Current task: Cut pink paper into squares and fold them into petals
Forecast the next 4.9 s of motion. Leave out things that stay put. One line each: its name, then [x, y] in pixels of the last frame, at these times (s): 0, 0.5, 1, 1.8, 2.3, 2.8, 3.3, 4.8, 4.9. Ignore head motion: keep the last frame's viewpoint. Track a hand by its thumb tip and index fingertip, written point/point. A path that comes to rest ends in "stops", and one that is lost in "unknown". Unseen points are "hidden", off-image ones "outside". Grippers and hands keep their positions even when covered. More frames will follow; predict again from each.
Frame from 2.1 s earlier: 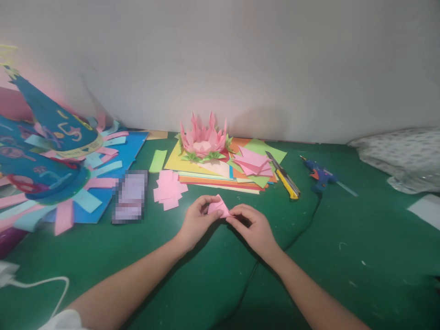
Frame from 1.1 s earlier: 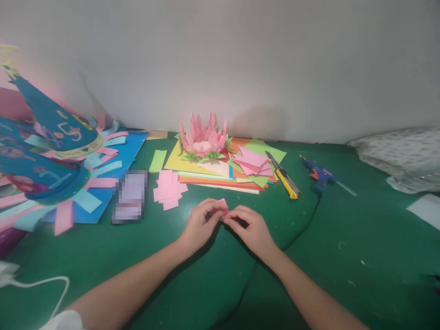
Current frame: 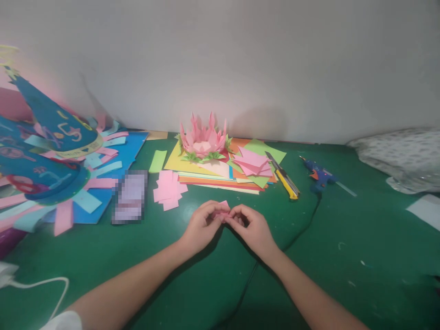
left hand: [224, 215]/[229, 211] [224, 212]/[224, 208] [223, 213]/[220, 204] [228, 215]/[220, 204] [230, 218]/[221, 200] [229, 216]/[221, 198] [225, 214]/[218, 204] [227, 212]/[220, 214] [227, 213]/[219, 214]
right hand: [226, 217]/[229, 221] [225, 219]/[228, 222] [225, 219]/[226, 222] [226, 221]/[230, 224] [229, 217]/[237, 223] [230, 212]/[236, 220] [233, 209]/[233, 217] [231, 211]/[233, 224] [231, 212]/[233, 225]

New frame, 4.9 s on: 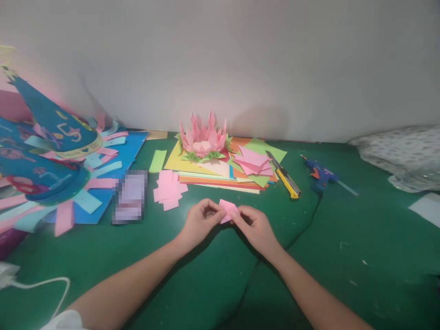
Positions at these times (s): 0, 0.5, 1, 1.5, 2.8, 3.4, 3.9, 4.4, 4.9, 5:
left hand: [227, 212]/[219, 213] [228, 213]/[217, 212] [225, 212]/[219, 211] [224, 212]/[218, 211] [227, 211]/[217, 202] [231, 217]/[220, 201] [229, 216]/[223, 205] [230, 213]/[225, 218] [226, 206]/[226, 207] [228, 208]/[229, 208]
right hand: [231, 212]/[233, 225] [231, 214]/[239, 228] [230, 214]/[236, 227] [229, 216]/[239, 229] [231, 212]/[232, 224] [232, 212]/[235, 225] [230, 217]/[228, 224] [226, 217]/[229, 221] [228, 218]/[231, 213] [228, 217]/[229, 211]

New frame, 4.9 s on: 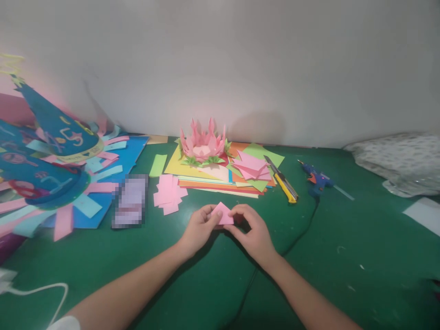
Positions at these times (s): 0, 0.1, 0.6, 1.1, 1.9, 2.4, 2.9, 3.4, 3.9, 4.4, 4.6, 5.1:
folded pink paper: [223, 214] [223, 214] [220, 213] [223, 217] [223, 219] [221, 217] [221, 219] [223, 219] [226, 220] [226, 221] [227, 225] [228, 228]
left hand: [226, 211]/[225, 212] [227, 212]/[228, 213] [226, 212]/[225, 215] [232, 220]/[227, 218] [232, 220]/[226, 222] [230, 217]/[226, 219] [232, 220]/[227, 222] [231, 219]/[229, 220] [228, 222]/[222, 216] [224, 215]/[216, 211] stops
right hand: [227, 223]/[230, 218] [227, 222]/[228, 216] [229, 218]/[227, 216] [234, 216]/[233, 221] [236, 217]/[235, 223] [230, 221]/[230, 218] [230, 221]/[232, 225] [234, 216]/[231, 222] [229, 220]/[229, 221] [231, 223]/[225, 222] [227, 229]/[222, 223] [227, 233]/[224, 229]

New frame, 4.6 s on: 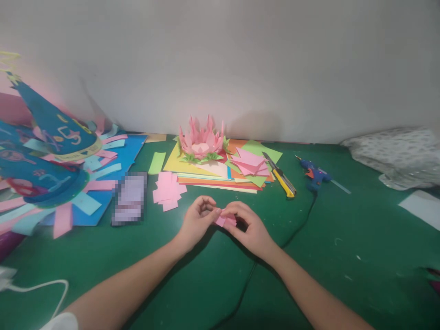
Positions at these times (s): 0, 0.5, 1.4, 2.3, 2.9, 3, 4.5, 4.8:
left hand: [223, 209]/[214, 205] [224, 211]/[214, 207] [223, 209]/[210, 202] [223, 209]/[210, 205] [227, 213]/[221, 212] [230, 217]/[224, 215] [231, 219]/[228, 216] [226, 213]/[217, 205]
right hand: [226, 223]/[221, 217] [226, 227]/[223, 222] [229, 219]/[226, 224] [222, 230]/[221, 225] [228, 219]/[226, 225] [228, 217]/[228, 223] [229, 214]/[231, 221] [235, 210]/[230, 214]

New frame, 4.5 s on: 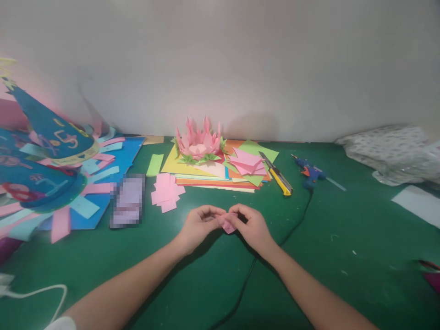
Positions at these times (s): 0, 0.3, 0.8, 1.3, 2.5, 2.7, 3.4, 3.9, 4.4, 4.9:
folded pink paper: [228, 223] [227, 217] [228, 217] [226, 216] [220, 212] stops
left hand: [228, 218]/[225, 215] [223, 212]/[214, 205] [228, 217]/[219, 210] [226, 213]/[218, 218] [224, 209]/[226, 216] [225, 210]/[226, 216] [226, 212]/[230, 217] [229, 217]/[230, 218] [229, 215]/[227, 219] [225, 217]/[223, 222]
right hand: [226, 214]/[228, 220] [231, 209]/[227, 213] [228, 215]/[227, 217] [228, 214]/[232, 211] [226, 218]/[223, 218] [225, 218]/[223, 220] [228, 215]/[227, 219] [229, 214]/[228, 217] [228, 215]/[230, 215] [227, 215]/[228, 223]

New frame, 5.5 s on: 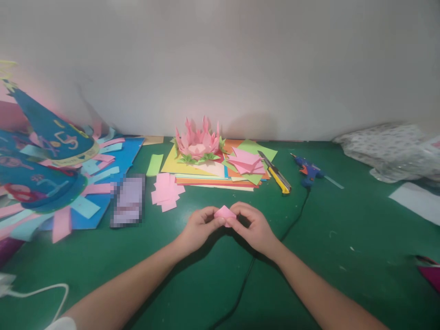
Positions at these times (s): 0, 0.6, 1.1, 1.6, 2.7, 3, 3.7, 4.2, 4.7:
folded pink paper: [225, 214] [228, 217] [220, 212] [218, 213] [220, 212] [218, 211] [218, 212] [217, 214] [213, 208]
left hand: [227, 218]/[226, 222] [225, 217]/[212, 217] [225, 216]/[222, 211] [220, 209]/[221, 206] [228, 217]/[225, 208] [225, 212]/[224, 207] [225, 213]/[225, 210] [224, 211]/[224, 212] [216, 205]/[215, 204]
right hand: [228, 218]/[229, 226] [226, 221]/[229, 222] [222, 224]/[223, 221] [224, 220]/[225, 214] stops

